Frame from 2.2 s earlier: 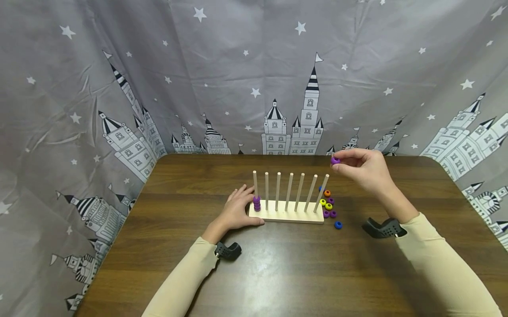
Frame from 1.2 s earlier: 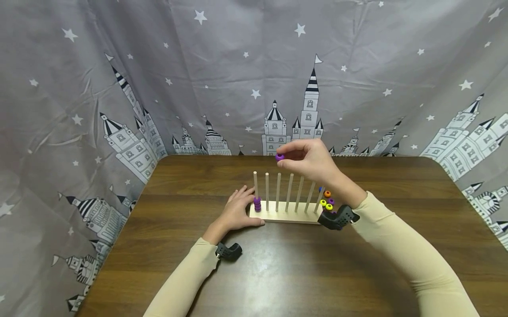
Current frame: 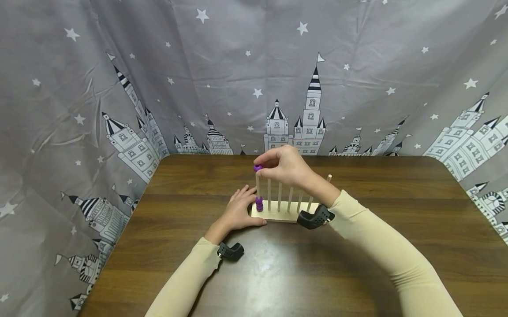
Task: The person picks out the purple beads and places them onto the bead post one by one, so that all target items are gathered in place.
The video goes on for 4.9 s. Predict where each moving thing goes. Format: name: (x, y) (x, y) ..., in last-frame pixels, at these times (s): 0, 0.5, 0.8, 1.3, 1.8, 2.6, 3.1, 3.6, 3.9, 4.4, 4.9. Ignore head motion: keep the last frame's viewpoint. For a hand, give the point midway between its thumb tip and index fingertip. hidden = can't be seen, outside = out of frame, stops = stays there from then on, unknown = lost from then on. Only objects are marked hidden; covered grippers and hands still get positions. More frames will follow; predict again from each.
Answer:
purple bead: (258, 168) (257, 169) (257, 172) (257, 173) (258, 175) (256, 179) (259, 196) stops
right hand: (247, 169) (247, 171) (247, 173) (247, 175) (247, 176) (248, 176) (248, 175) (248, 175) (248, 173) (264, 160) (288, 157)

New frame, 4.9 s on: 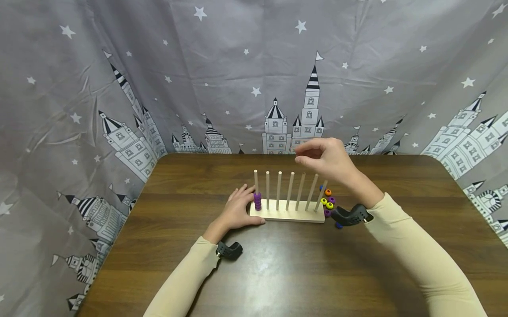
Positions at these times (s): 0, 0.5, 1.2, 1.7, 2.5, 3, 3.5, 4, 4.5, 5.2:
right hand: (287, 156) (312, 163) (330, 187) (328, 201) (323, 213) (324, 212) (324, 212) (324, 210) stops

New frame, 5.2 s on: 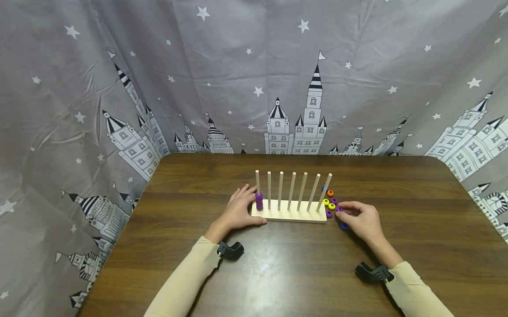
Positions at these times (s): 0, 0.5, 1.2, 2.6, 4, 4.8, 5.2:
purple bead: (339, 210) (339, 208) (341, 196) (317, 158) (266, 162) (258, 168) (257, 170)
right hand: (328, 209) (328, 207) (330, 196) (306, 160) (255, 163) (248, 169) (247, 171)

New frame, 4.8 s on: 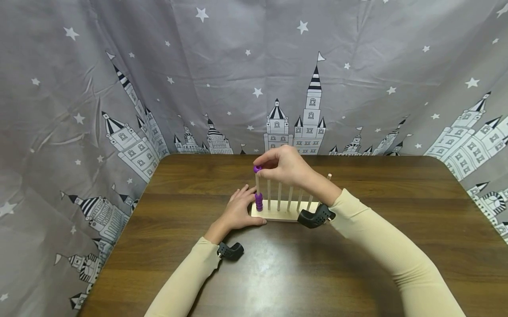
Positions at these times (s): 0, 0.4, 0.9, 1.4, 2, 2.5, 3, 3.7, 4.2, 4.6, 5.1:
purple bead: (257, 168) (257, 171) (257, 173) (257, 173) (259, 192) stops
right hand: (247, 170) (247, 172) (247, 174) (248, 173) (249, 173) (249, 173) (276, 161) (326, 171) (326, 189) (323, 196) (322, 199)

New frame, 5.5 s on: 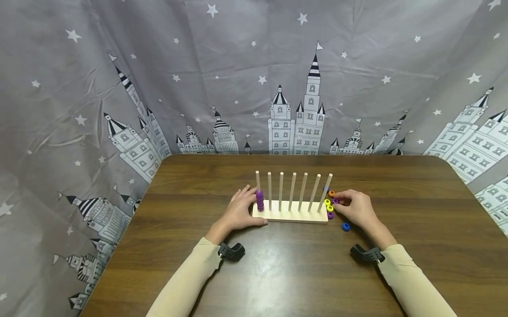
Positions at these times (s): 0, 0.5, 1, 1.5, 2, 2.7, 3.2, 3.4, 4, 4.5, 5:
purple bead: (336, 202) (337, 200) (338, 196) (338, 196) (338, 195) (339, 193) (339, 193) (338, 190) (336, 169) (329, 150) (309, 145)
right hand: (324, 201) (325, 201) (326, 199) (327, 198) (327, 197) (327, 194) (327, 194) (326, 192) (324, 171) (316, 154) (297, 148)

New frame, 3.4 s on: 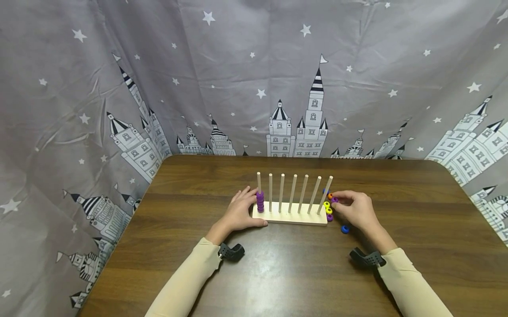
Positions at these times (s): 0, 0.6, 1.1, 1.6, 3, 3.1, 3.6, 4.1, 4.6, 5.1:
purple bead: (335, 200) (333, 179) (326, 161) (306, 154) (261, 165) (260, 165) (259, 168) (259, 169) (259, 172) (259, 174)
right hand: (323, 200) (321, 179) (314, 162) (295, 156) (250, 167) (250, 167) (248, 169) (247, 171) stops

